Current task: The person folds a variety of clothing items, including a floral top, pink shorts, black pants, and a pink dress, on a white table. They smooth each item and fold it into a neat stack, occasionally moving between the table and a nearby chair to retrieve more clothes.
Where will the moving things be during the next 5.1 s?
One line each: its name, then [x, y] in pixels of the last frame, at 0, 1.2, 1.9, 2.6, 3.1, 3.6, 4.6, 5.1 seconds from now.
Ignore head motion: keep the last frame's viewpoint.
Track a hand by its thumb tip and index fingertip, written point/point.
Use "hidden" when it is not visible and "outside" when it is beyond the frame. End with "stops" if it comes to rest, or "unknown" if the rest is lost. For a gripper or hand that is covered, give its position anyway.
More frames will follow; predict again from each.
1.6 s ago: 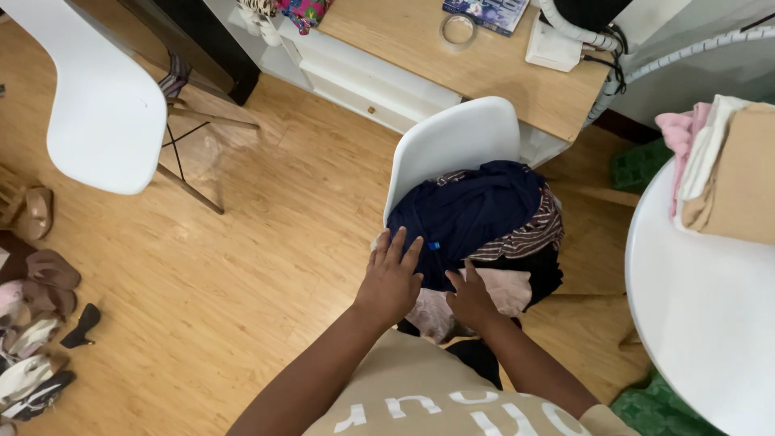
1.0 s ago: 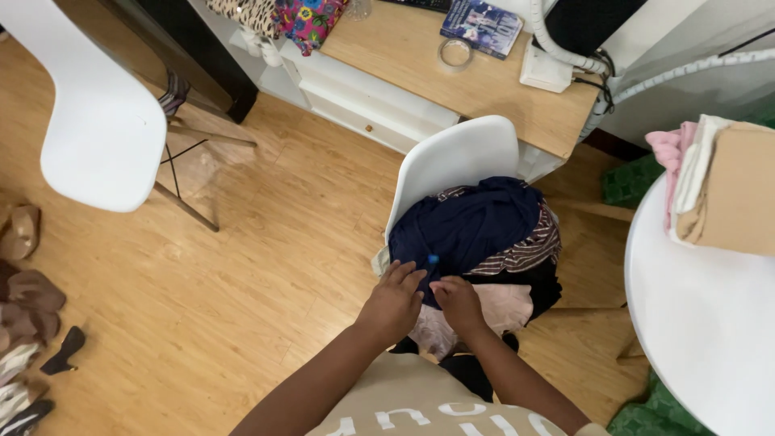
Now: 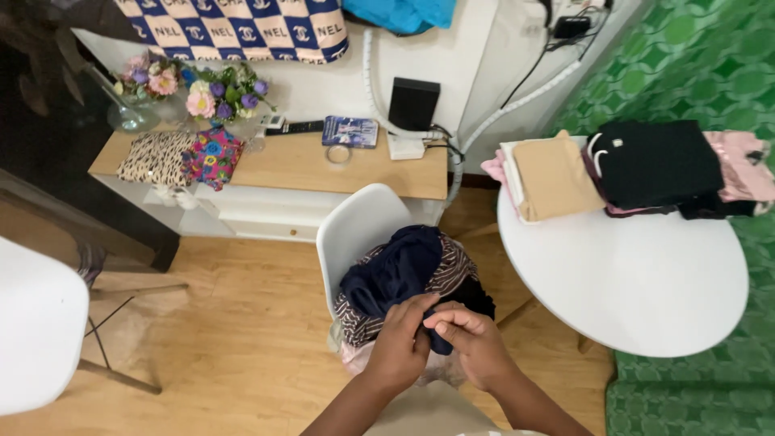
navy top with red flower embroidery: [397, 274] outside outside outside outside outside outside outside
left hand: [419, 336]/[434, 295] [573, 366]/[591, 347] outside outside outside outside outside outside
right hand: [438, 327]/[431, 326] outside outside outside outside outside outside outside

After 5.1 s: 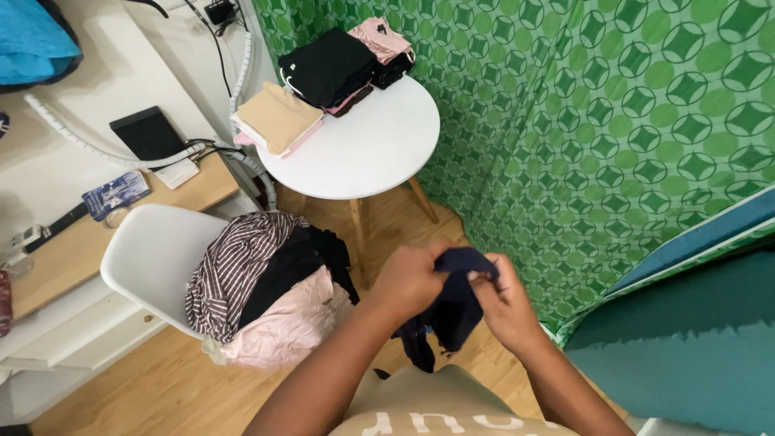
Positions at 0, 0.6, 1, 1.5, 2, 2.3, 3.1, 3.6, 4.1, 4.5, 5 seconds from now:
navy top with red flower embroidery: [451, 303] [411, 272] [371, 246] [375, 264] [374, 245] [368, 218] [388, 185] [396, 168] [402, 180] [370, 130] [367, 181]
left hand: [448, 272]/[457, 252] [367, 203]/[369, 183] [303, 175]/[297, 159] [279, 225]/[276, 214] [263, 217]/[262, 204] [268, 216]/[265, 201] [294, 223]/[279, 213] [316, 236]/[304, 233] [319, 225]/[322, 227] [280, 174]/[270, 161] [351, 218]/[333, 196]
right hand: [472, 275]/[471, 265] [486, 280]/[486, 270] [480, 299]/[482, 288] [539, 277]/[528, 257] [530, 224]/[525, 217] [517, 195]/[509, 195] [480, 112]/[472, 117] [476, 102]/[467, 108] [478, 103]/[469, 105] [449, 59]/[442, 56] [409, 183]/[388, 162]

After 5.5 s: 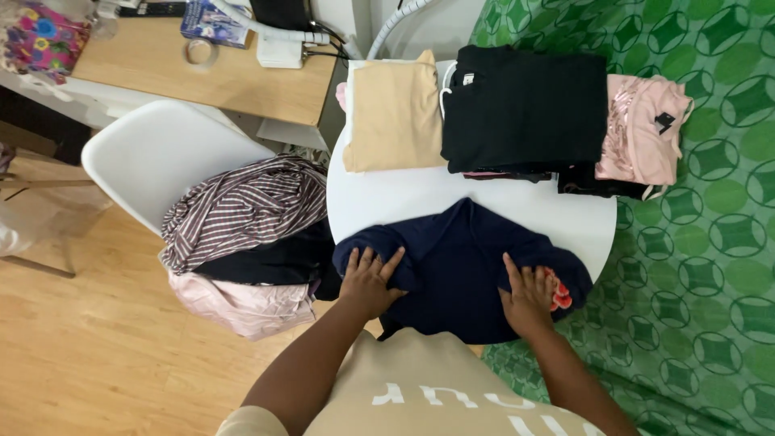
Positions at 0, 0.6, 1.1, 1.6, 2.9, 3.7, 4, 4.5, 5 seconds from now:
navy top with red flower embroidery: [458, 266] [462, 252] [456, 248] [455, 242] [436, 230] [431, 243] stops
left hand: [404, 293]/[400, 247] [400, 262]/[404, 222] [323, 181]/[296, 158] [400, 268]/[400, 238] [387, 299]/[393, 300] [373, 304]/[361, 293] [355, 288]/[345, 274] [352, 227]/[346, 201] [352, 211]/[340, 175]
right hand: [500, 291]/[508, 255] [507, 252]/[513, 219] [513, 251]/[520, 220] [510, 246]/[514, 214] [538, 292]/[537, 276] [549, 282]/[548, 268] [540, 261]/[537, 248] [514, 240]/[522, 208] [520, 241]/[526, 224]

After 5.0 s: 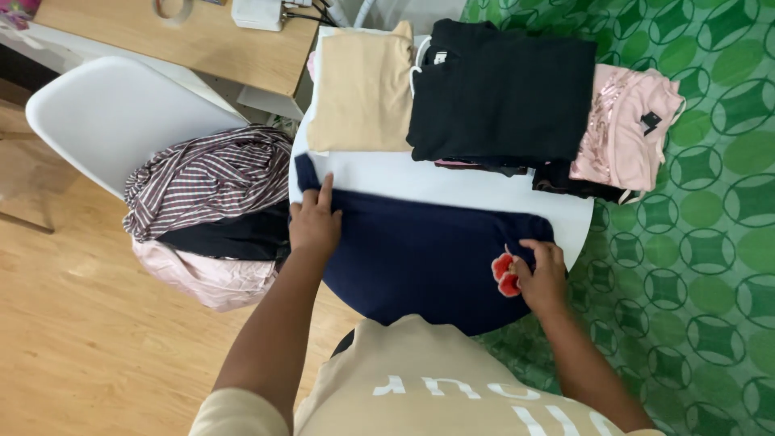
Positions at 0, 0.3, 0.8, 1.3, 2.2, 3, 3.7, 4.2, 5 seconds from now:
navy top with red flower embroidery: [424, 257] [428, 267] [428, 260] [429, 247] [411, 231] [402, 224] [396, 217] [387, 242] [390, 231]
left hand: [340, 216]/[329, 176] [321, 221]/[321, 206] [382, 242]/[359, 203] [382, 228]/[363, 192] [390, 313]/[390, 279] [353, 318]/[361, 310] [346, 310]/[366, 306] [347, 329]/[371, 332] [301, 281]/[306, 264]
right hand: [516, 260]/[524, 242] [544, 256]/[546, 248] [492, 258]/[507, 235] [482, 244]/[502, 219] [436, 300]/[437, 270] [439, 351]/[430, 333] [414, 368]/[406, 361] [399, 321]/[378, 349] [480, 301]/[499, 287]

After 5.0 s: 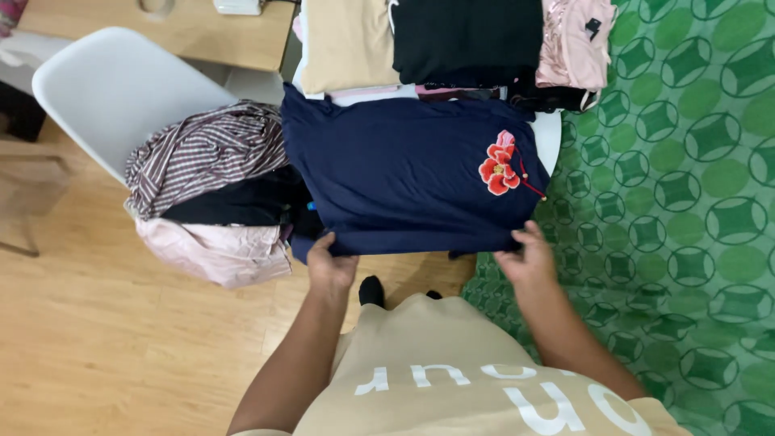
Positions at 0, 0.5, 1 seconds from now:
left hand: [334, 234]/[335, 220] [292, 237]/[301, 228] [284, 228]/[289, 222]
right hand: [512, 234]/[527, 220] [566, 250]/[584, 248] [588, 237]/[586, 234]

